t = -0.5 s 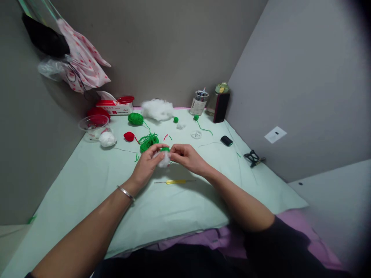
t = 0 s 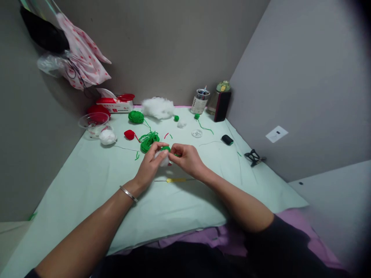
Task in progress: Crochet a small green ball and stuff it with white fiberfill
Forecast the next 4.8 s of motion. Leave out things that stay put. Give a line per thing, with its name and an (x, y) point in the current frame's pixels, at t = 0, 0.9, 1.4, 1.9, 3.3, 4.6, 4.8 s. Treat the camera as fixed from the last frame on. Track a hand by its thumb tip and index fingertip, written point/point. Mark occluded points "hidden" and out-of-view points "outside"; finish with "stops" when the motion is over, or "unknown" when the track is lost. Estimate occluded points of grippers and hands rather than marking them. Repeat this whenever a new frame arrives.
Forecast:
small red-handled scissors: hidden (176, 158) (169, 160) hidden (170, 164) hidden hidden
left hand: (167, 150)/(168, 147) (165, 149)/(165, 147) (164, 149)/(159, 148) (169, 148)/(163, 150) (167, 149)/(162, 152) (170, 151)/(163, 143) (167, 153)/(162, 148)
right hand: (169, 155)/(175, 160) (169, 149)/(175, 150) (165, 153)/(168, 159) (169, 151)/(176, 157) (170, 153)/(174, 157) (170, 150)/(174, 157) (165, 157)/(171, 162)

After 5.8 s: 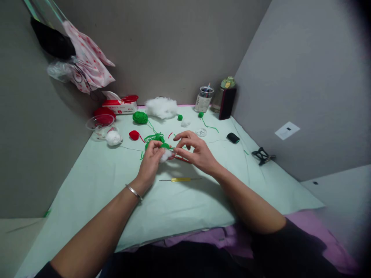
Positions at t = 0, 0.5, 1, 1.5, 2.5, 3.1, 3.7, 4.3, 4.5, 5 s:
small green crocheted ball: (166, 147) (169, 148) (173, 148) (168, 151) (181, 157) (165, 147) (169, 148) (170, 145) (169, 146) (165, 147)
tuft of white fiberfill: (166, 155) (170, 157) (171, 157) (166, 159) (185, 167) (169, 153) (174, 156) (173, 155) (172, 158) (166, 155)
left hand: (167, 147)/(163, 145) (171, 148)/(165, 149) (176, 150)/(170, 149) (172, 152)/(165, 153) (185, 164)/(183, 149) (168, 153)/(166, 146) (173, 152)/(169, 145) (174, 150)/(168, 143) (176, 150)/(168, 145) (168, 147)/(163, 146)
right hand: (173, 150)/(177, 155) (174, 152)/(177, 156) (175, 152)/(182, 157) (171, 161)/(172, 162) (172, 168)/(176, 168) (172, 154)/(180, 160) (173, 151)/(183, 160) (174, 150)/(180, 156) (173, 149)/(179, 157) (170, 153)/(175, 159)

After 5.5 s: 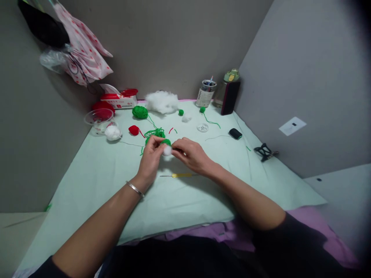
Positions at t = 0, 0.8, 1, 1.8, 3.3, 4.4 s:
small green crocheted ball: (166, 142) (170, 146) (168, 146) (168, 146) (173, 145) (168, 140)
left hand: (167, 144)/(163, 142) (176, 147)/(170, 146) (170, 148)/(168, 143) (172, 148)/(173, 145) (174, 146)/(171, 144) (170, 141)/(169, 138)
right hand: (170, 151)/(173, 155) (174, 149)/(178, 157) (173, 156)/(172, 161) (170, 155)/(170, 159) (170, 149)/(179, 155) (168, 140)/(180, 150)

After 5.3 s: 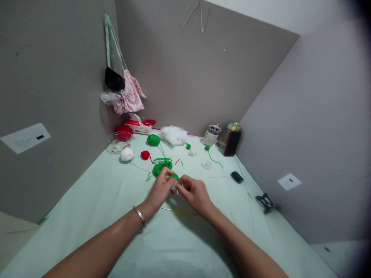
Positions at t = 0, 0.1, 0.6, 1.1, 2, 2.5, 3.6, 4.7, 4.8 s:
tuft of white fiberfill: (174, 187) (176, 186) (177, 180) (174, 179) (177, 180) (174, 179) (174, 176) stops
left hand: (178, 178)/(174, 176) (179, 178)/(176, 176) (183, 177)/(178, 175) (178, 177)/(179, 176) (184, 179)/(185, 179) (179, 180)/(180, 181) (180, 181)/(181, 183) stops
right hand: (177, 186)/(182, 193) (178, 185)/(183, 191) (180, 180)/(182, 191) (181, 181)/(186, 188) (181, 179)/(186, 189) (177, 187)/(180, 192) stops

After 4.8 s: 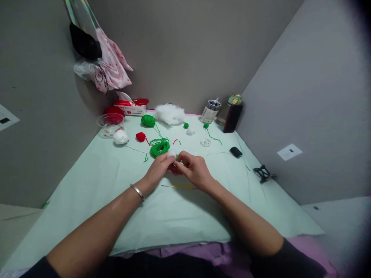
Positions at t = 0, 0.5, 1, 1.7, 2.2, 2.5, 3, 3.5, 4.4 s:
tuft of white fiberfill: (172, 154) (174, 152) (167, 154) (174, 160) (180, 161) (178, 164) (174, 161) (175, 162) (177, 157)
small red-handled scissors: (177, 170) (184, 165) (177, 165) (184, 167) (189, 168) (187, 168) hidden hidden (188, 167)
left hand: (179, 158)/(176, 163) (182, 156)/(182, 159) (171, 159)/(171, 150) (176, 164)/(173, 153) (181, 156)/(176, 151) (181, 158)/(173, 152) (176, 155)/(172, 155) (180, 157)/(173, 154) (182, 157)/(184, 151)
right hand: (175, 163)/(182, 166) (180, 154)/(184, 162) (174, 162)/(174, 167) (175, 158)/(182, 169) (179, 157)/(188, 165) (179, 156)/(182, 166) (176, 160)/(181, 167) (179, 160)/(184, 166) (179, 156)/(186, 162)

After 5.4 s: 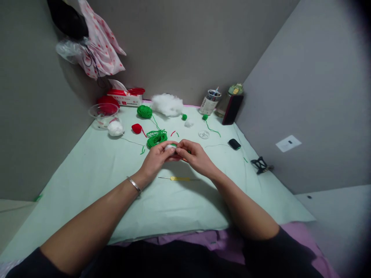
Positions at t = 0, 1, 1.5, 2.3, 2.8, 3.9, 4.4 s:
left hand: (178, 148)/(180, 146) (176, 147)/(178, 139) (174, 147)/(175, 144) (174, 148)/(172, 145) (180, 147)/(173, 143) (179, 147)/(172, 145) (172, 147)/(167, 142)
right hand: (175, 149)/(179, 155) (174, 147)/(179, 155) (173, 151)/(178, 158) (172, 153)/(180, 157) (176, 147)/(181, 154) (176, 151)/(179, 156) (170, 155)/(175, 159)

